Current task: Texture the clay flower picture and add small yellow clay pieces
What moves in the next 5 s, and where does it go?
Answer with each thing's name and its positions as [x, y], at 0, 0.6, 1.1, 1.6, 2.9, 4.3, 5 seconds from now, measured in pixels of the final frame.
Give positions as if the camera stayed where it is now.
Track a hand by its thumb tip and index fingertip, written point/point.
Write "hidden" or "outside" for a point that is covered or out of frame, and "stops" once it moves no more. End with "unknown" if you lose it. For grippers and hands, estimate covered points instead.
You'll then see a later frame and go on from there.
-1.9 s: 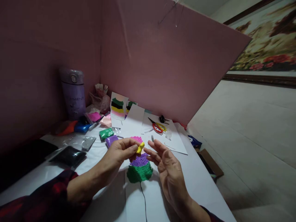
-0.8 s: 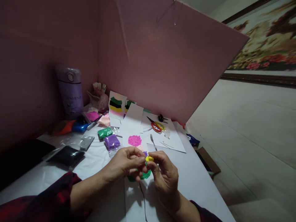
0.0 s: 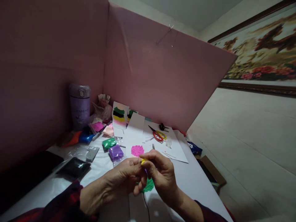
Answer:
small yellow clay piece: [144, 162] [154, 161] hidden hidden hidden hidden hidden
left hand: [148, 161]/[147, 172] [146, 158]/[144, 167] [149, 160]/[144, 167] [150, 163]/[145, 168] [151, 166]/[146, 171] [150, 173]/[145, 175] [154, 175]/[145, 176]
right hand: [146, 159]/[142, 158] [155, 152]/[149, 159] [151, 164]/[148, 166] [150, 166]/[146, 168] [153, 162]/[149, 171] [154, 162]/[152, 173] [147, 171]/[148, 178]

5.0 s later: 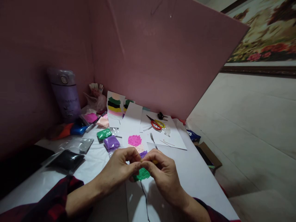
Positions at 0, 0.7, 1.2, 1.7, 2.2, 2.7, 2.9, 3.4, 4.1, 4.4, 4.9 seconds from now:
small yellow clay piece: hidden [149, 165] [150, 160] [145, 157] [147, 154] [144, 154] [143, 161] [148, 155] [154, 150] [152, 156] [156, 157]
left hand: [150, 164]/[140, 166] [143, 155]/[139, 159] [141, 153]/[138, 158] [141, 152]/[138, 156] [127, 136]/[142, 146] [123, 134]/[157, 147] [124, 137]/[161, 151] [124, 135]/[157, 145] [138, 148]/[148, 141] [142, 155]/[143, 142] [142, 154]/[141, 143]
right hand: [141, 161]/[143, 168] [146, 150]/[147, 162] [150, 147]/[148, 157] [150, 147]/[144, 158] [148, 149]/[148, 155] [145, 153]/[145, 152] [144, 157]/[144, 156] [149, 154]/[148, 156] [157, 150]/[155, 149] [154, 158]/[152, 154] [157, 162]/[154, 157]

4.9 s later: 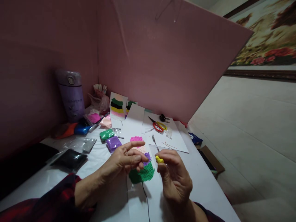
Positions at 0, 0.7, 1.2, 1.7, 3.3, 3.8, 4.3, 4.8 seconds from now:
small yellow clay piece: [159, 159] [149, 161] [152, 162] [150, 165] [149, 162] [150, 162] [150, 162] [148, 162]
left hand: [145, 155]/[144, 144] [145, 157]/[145, 145] [142, 149]/[138, 159] [142, 144]/[135, 161] unknown
right hand: [159, 164]/[157, 159] [153, 164]/[148, 161] [155, 167]/[151, 162] [154, 168]/[149, 163] [153, 165]/[149, 163] [153, 165]/[149, 163] [153, 164]/[148, 162] [150, 163]/[146, 162]

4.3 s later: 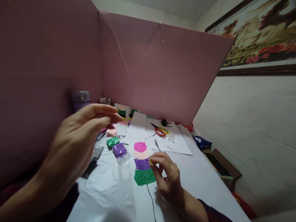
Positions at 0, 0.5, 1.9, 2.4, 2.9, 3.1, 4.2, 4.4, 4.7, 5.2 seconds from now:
small yellow clay piece: [151, 162] [149, 163] [147, 165] [146, 166] [146, 166] [145, 167] [145, 167] stops
bag of purple clay: [120, 151] [120, 151] [120, 151] [120, 151] [120, 151] [120, 151] [124, 158] [121, 156] [116, 153] [108, 148]
right hand: [154, 164]/[149, 162] [152, 164]/[148, 163] [150, 166]/[145, 166] [149, 168]/[144, 169] [149, 168]/[144, 169] [149, 168]/[144, 169] [148, 169]/[143, 170] stops

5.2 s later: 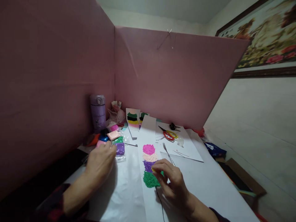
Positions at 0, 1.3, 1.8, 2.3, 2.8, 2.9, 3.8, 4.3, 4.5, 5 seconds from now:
small yellow clay piece: [154, 170] [156, 160] [156, 163] [151, 154] [153, 156] [151, 154] [142, 146] [138, 142] [140, 143] [144, 146]
left hand: [108, 152]/[113, 152] [159, 159]/[157, 165] [157, 156]/[156, 165] [153, 152]/[151, 156] [154, 154]/[153, 156] [154, 153]/[152, 155] [141, 140]/[137, 139] [145, 143]/[141, 140] [145, 140]/[143, 145] [147, 141]/[146, 149]
right hand: [157, 171]/[152, 173] [161, 166]/[157, 158] [162, 164]/[156, 162] [166, 158]/[163, 160] [162, 161]/[156, 159] [162, 160]/[157, 159] [173, 149]/[173, 156] [168, 154]/[169, 156] [171, 152]/[169, 154] [171, 153]/[168, 156]

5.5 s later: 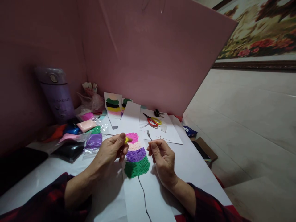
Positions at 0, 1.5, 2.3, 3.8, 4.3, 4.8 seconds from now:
small yellow clay piece: [126, 140] hidden [125, 160] [118, 133] [121, 135] [122, 137]
left hand: [130, 134]/[129, 144] [122, 164]/[123, 166] [123, 161]/[126, 161] [123, 127]/[122, 133] [125, 132]/[123, 134] [126, 133]/[125, 134]
right hand: [152, 143]/[149, 146] [149, 147]/[146, 148] [147, 148]/[145, 150] [151, 146]/[147, 148] [156, 142]/[150, 146] [158, 141]/[151, 145]

